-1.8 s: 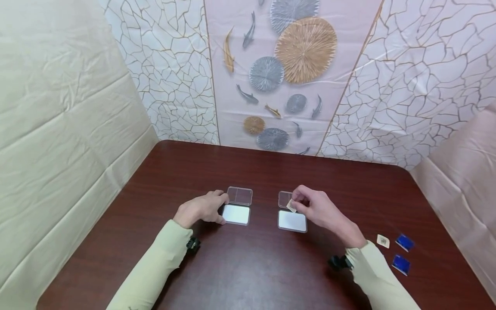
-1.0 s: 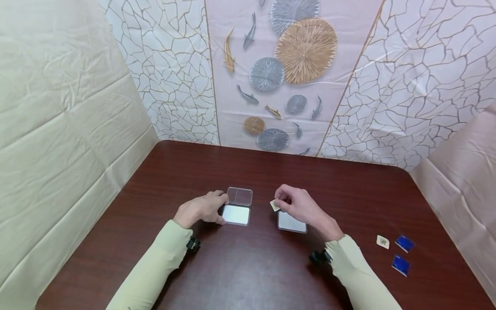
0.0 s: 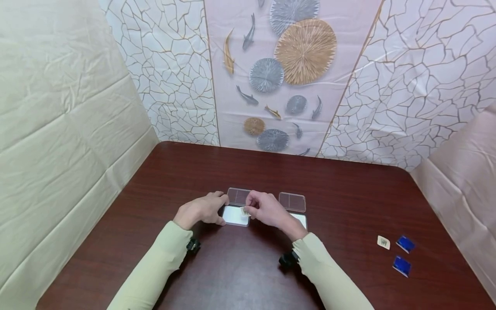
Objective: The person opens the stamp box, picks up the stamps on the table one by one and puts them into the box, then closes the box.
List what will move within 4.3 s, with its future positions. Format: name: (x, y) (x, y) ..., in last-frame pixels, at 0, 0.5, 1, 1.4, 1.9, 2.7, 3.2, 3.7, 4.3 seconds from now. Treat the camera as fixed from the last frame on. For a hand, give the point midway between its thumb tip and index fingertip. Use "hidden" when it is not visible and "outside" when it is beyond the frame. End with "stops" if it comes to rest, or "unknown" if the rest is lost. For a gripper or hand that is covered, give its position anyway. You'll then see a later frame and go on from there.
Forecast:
cream stamp with brown picture: (246, 211) (234, 214) (231, 213) stops
right hand: (251, 208) (239, 210) (237, 209) (238, 210) (237, 210) (237, 210) (241, 210) (249, 209) (260, 210)

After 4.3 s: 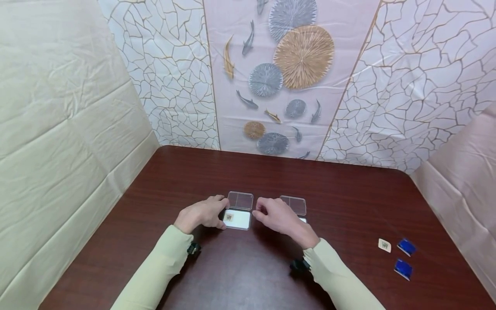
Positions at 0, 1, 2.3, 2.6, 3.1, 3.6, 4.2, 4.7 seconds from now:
right hand: (260, 213) (285, 217) (332, 221) (342, 224) (357, 224) (370, 227) (378, 234) (385, 241)

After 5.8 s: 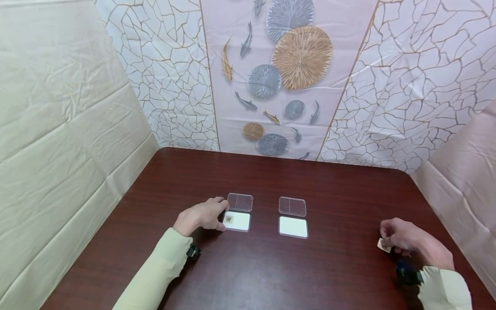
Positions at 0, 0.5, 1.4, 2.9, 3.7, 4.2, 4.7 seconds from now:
cream stamp with brown picture: (384, 245) (380, 244) (365, 234) (317, 214) (291, 213) (271, 212) (259, 216)
right hand: (387, 241) (383, 239) (367, 230) (320, 211) (296, 210) (276, 210) (263, 213)

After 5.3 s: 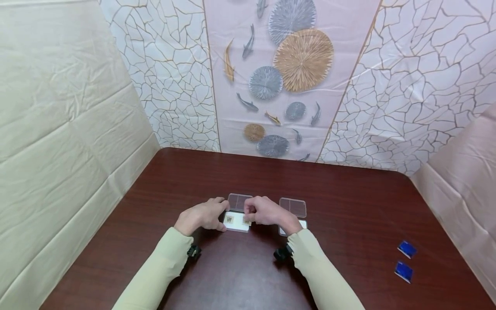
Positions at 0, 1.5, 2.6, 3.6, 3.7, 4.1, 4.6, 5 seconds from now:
left hand: (232, 220) (232, 220) (232, 220) (240, 211) (243, 211) (253, 210) (269, 212) (278, 215)
right hand: (251, 217) (245, 217) (248, 216) (285, 218) (289, 218) (305, 222) (338, 225) (357, 235)

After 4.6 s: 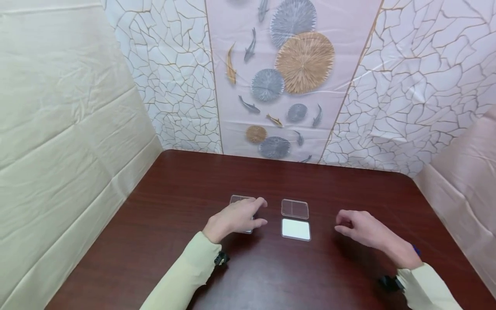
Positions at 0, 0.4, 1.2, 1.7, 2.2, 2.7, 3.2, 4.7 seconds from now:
blue stamp: (407, 273) (407, 273) (407, 273) (407, 273) (405, 272) (404, 273) (396, 268) (340, 236)
left hand: (270, 213) (280, 217) (292, 223) stops
right hand: (340, 227) (360, 236) (402, 258) unknown

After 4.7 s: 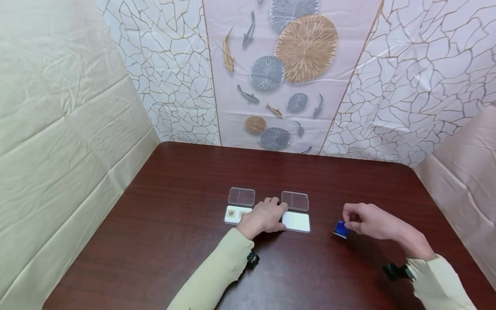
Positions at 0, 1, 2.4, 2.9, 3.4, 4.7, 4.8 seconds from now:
blue stamp: (342, 230) (308, 220) (289, 219) stops
right hand: (349, 224) (317, 215) (296, 213) (294, 213) (295, 213) (318, 210) (321, 210)

